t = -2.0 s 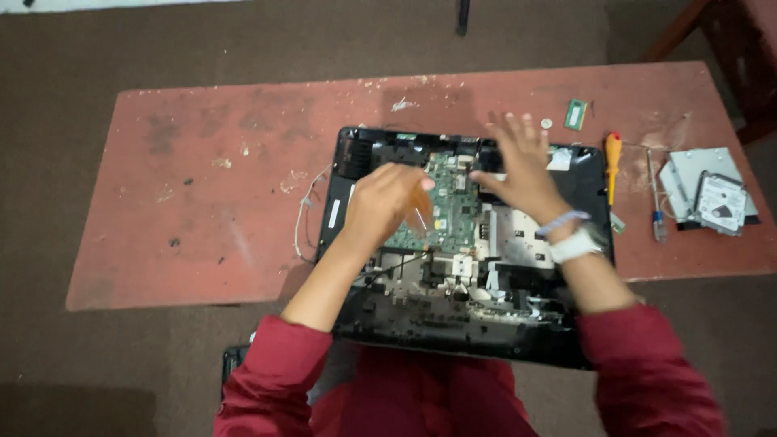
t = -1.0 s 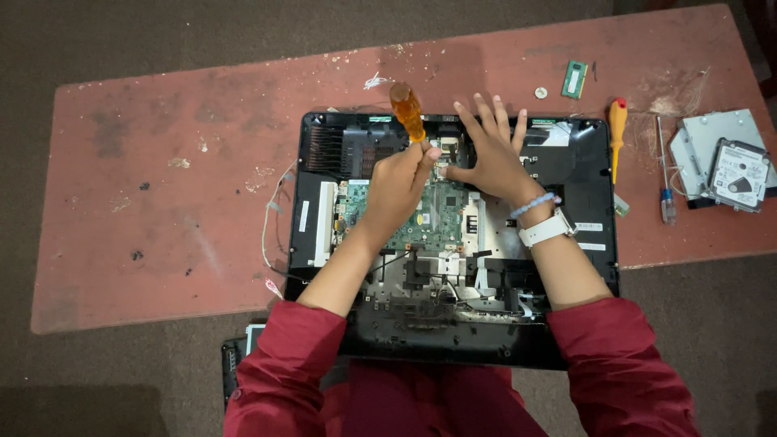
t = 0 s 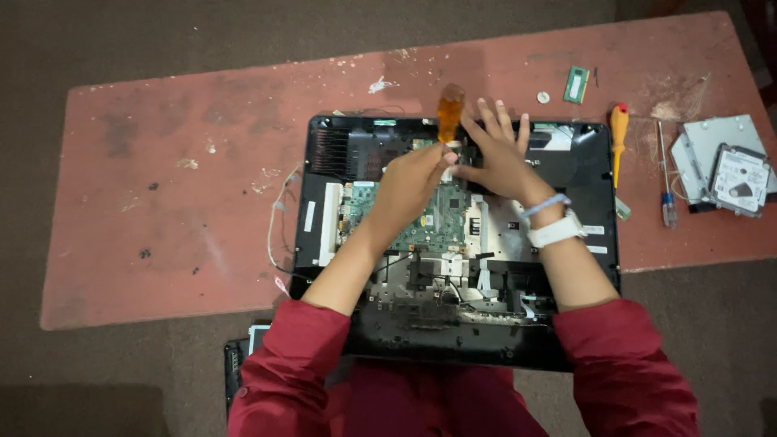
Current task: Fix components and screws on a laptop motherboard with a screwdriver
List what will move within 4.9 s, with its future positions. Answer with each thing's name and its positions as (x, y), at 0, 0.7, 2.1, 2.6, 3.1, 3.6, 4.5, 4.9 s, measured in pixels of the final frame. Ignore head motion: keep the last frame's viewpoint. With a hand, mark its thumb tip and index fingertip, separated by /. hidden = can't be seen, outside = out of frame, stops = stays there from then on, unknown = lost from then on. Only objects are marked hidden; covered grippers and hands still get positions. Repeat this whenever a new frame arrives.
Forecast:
amber-handled screwdriver: (446, 137) (467, 128) (462, 131) (508, 101) (479, 130) (477, 130) stops
left hand: (453, 157)/(451, 159) (451, 163)/(454, 169) (446, 168)/(455, 158) (432, 158)/(435, 146) (435, 158)/(430, 162) (438, 159)/(437, 167) (436, 162)/(430, 169) (437, 165)/(429, 169)
right hand: (447, 172)/(459, 115) (440, 150)/(444, 147) (446, 142)/(452, 139) (508, 115)/(507, 116) (451, 164)/(489, 156) stops

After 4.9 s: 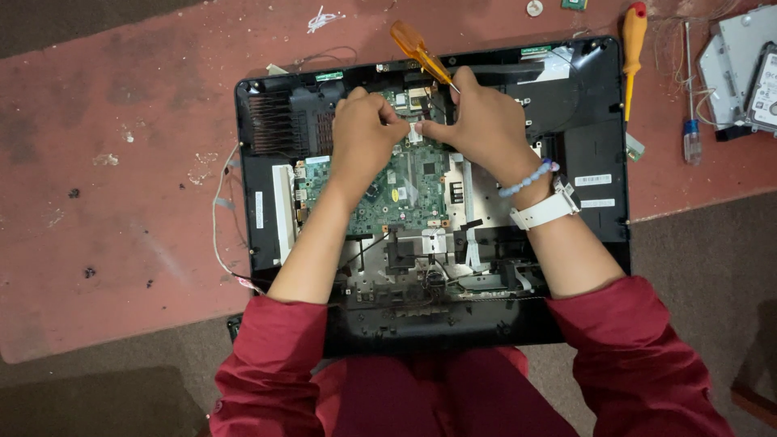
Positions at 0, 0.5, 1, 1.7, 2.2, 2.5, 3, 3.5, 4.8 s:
left hand: (403, 124)/(394, 131) (398, 122)/(393, 132) (405, 119)/(383, 138) (404, 121)/(388, 137) (397, 126)/(393, 133) (398, 121)/(387, 134) (400, 123)/(386, 136) (397, 123)/(386, 137) (397, 147)/(403, 140)

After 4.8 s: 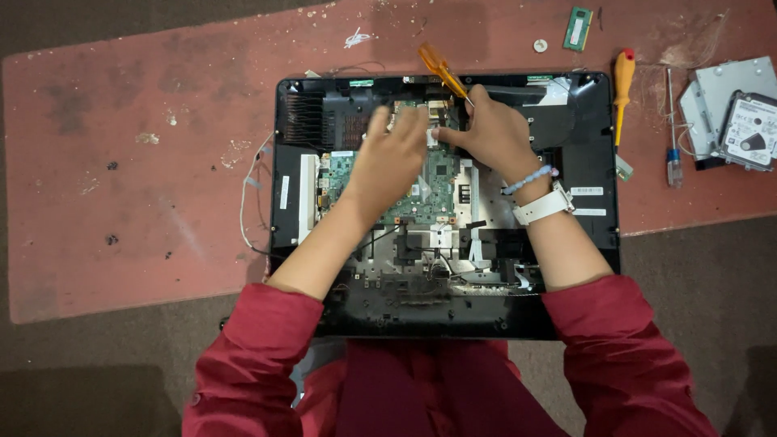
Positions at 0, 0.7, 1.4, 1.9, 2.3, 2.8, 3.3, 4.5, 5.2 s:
amber-handled screwdriver: (460, 91) (461, 90) (461, 91) (467, 81) (334, 112) (336, 135) (338, 153) stops
left hand: (416, 147)/(421, 141) (401, 139)/(412, 129) (398, 148)/(423, 130) (409, 119)/(403, 87) (359, 106)/(338, 89) (369, 141)/(349, 111) (415, 130)/(409, 127) (418, 138)/(413, 133) (419, 137)/(414, 135)
right hand: (435, 131)/(469, 116) (436, 131)/(471, 114) (433, 132)/(472, 118) (469, 91)/(474, 94) (451, 122)/(461, 108) (462, 154)/(461, 151) (464, 165)/(469, 161) (462, 163)/(467, 160) (530, 151)/(530, 142)

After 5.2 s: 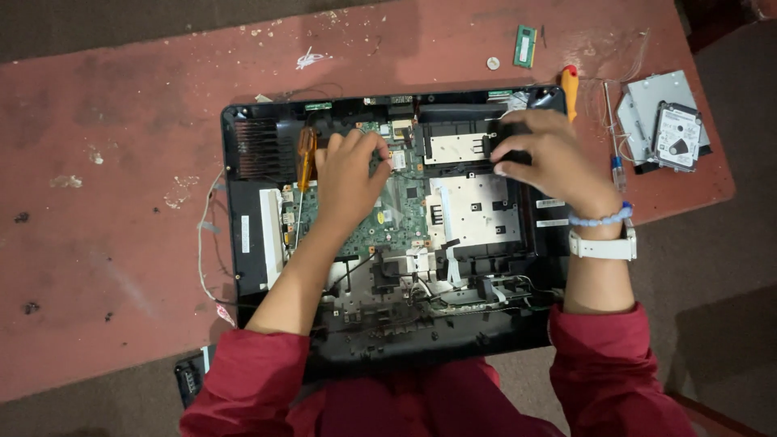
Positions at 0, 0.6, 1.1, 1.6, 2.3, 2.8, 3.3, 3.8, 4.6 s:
narrow green and silver circuit board: (581, 180) (581, 180) (581, 180) (581, 180) (581, 180) (581, 180) (581, 180) (616, 180) (600, 171)
left hand: (387, 163)/(382, 162) (388, 162)/(384, 163) (388, 163)/(384, 151) outside (300, 325)/(266, 302) (293, 251)/(293, 256) (294, 262)/(290, 231) (312, 248)/(298, 234) (308, 249)/(298, 242)
right hand: (497, 170)/(497, 161) (502, 139)/(500, 134) (501, 154)/(500, 152) (508, 145)/(500, 150) (506, 159)/(500, 151) (585, 305)/(603, 269) (584, 191)/(595, 167) (615, 199)/(624, 200) (595, 182)/(608, 188)

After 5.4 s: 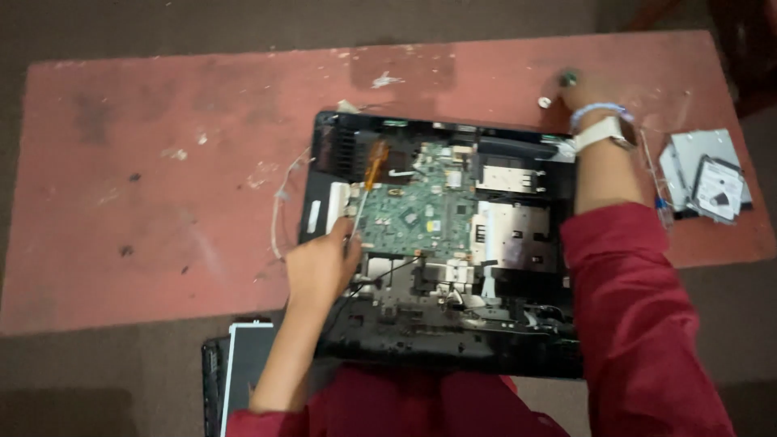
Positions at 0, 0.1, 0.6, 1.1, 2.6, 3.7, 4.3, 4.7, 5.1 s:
green RAM module: (568, 81) (581, 69) (409, 234) (424, 217) (435, 216) (437, 220) (437, 219) (437, 218) (437, 213)
left hand: (354, 238)/(347, 227) (353, 237)/(345, 227) (396, 218)/(411, 220) (417, 223)/(417, 181) (420, 234)/(429, 210) (422, 236)/(439, 209) (426, 238)/(444, 201) (427, 236)/(442, 204) (432, 224)/(417, 221)
right hand: (562, 83)/(579, 89) (577, 70)/(589, 83) (408, 253)/(424, 237) (459, 238)/(454, 227) (456, 231)/(452, 217) stops

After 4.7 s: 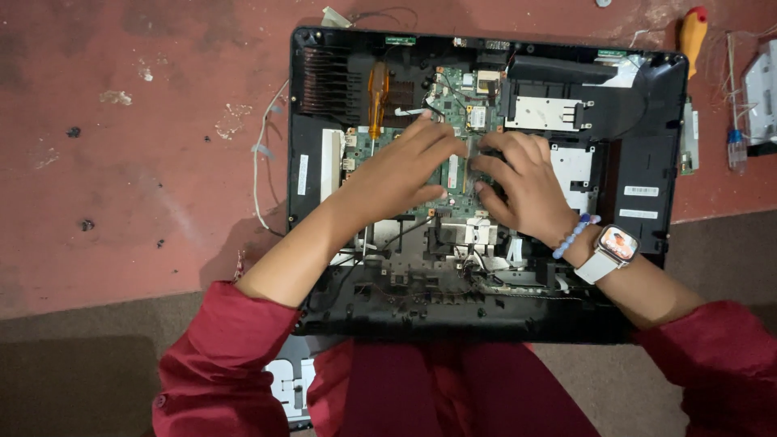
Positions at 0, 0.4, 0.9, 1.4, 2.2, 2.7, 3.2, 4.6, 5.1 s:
amber-handled screwdriver: (374, 136) (374, 136) (374, 136) (374, 136) (374, 136) (374, 136) (374, 136) (345, 128) (290, 118)
green RAM module: (456, 170) (456, 162) (455, 148) (457, 156) (458, 152) (457, 158) stops
silver coin cell battery: (603, 2) (603, 2) (603, 2) (603, 2) (603, 2) (603, 2) (603, 2) (408, 130) (413, 125)
left hand: (443, 191)/(464, 153) (450, 176)/(431, 172) (462, 171)/(438, 179) (451, 170)/(432, 171) (456, 170)/(431, 144) (450, 179)/(446, 152) (465, 190)/(449, 155) (352, 201)/(352, 224) (318, 200)/(335, 229)
right hand: (474, 182)/(470, 163) (474, 181)/(471, 163) (475, 178)/(475, 160) (477, 176)/(476, 161) (477, 174)/(476, 162) (477, 175)/(475, 159) (484, 172)/(485, 147) (407, 131)/(406, 127) (411, 124)/(429, 116)

